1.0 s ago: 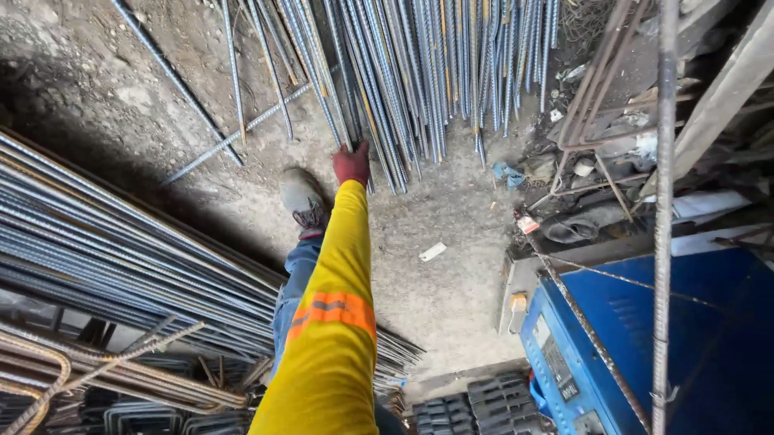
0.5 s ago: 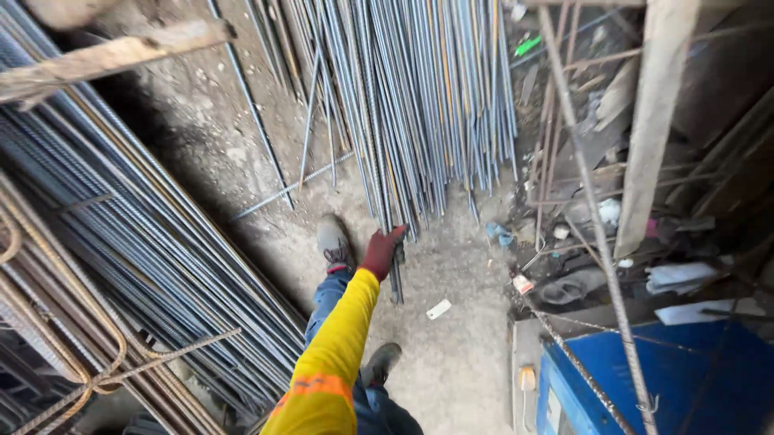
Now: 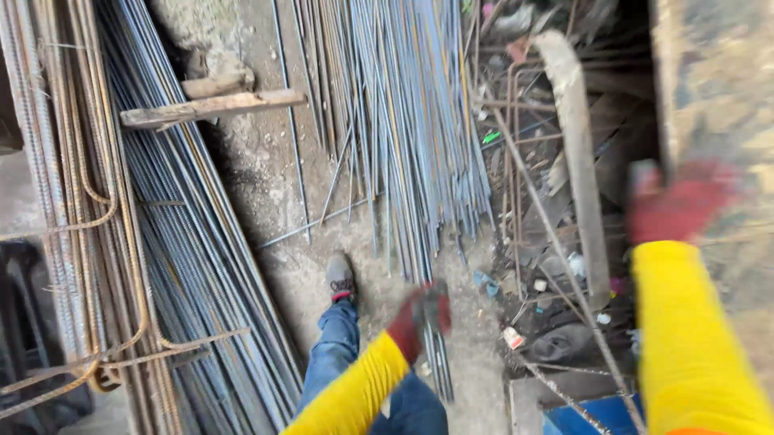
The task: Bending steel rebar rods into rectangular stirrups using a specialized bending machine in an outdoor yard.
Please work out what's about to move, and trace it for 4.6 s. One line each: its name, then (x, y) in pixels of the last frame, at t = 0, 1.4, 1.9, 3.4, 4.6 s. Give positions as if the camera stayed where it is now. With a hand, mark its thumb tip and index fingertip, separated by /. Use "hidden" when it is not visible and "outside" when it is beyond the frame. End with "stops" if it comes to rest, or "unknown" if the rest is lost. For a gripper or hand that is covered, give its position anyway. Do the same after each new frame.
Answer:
bundle of straight steel rebar rods: (414, 248) outside outside outside outside
left hand: (434, 291)/(434, 299) (459, 365)/(458, 390) outside outside outside
right hand: (641, 177)/(692, 169) outside outside outside outside

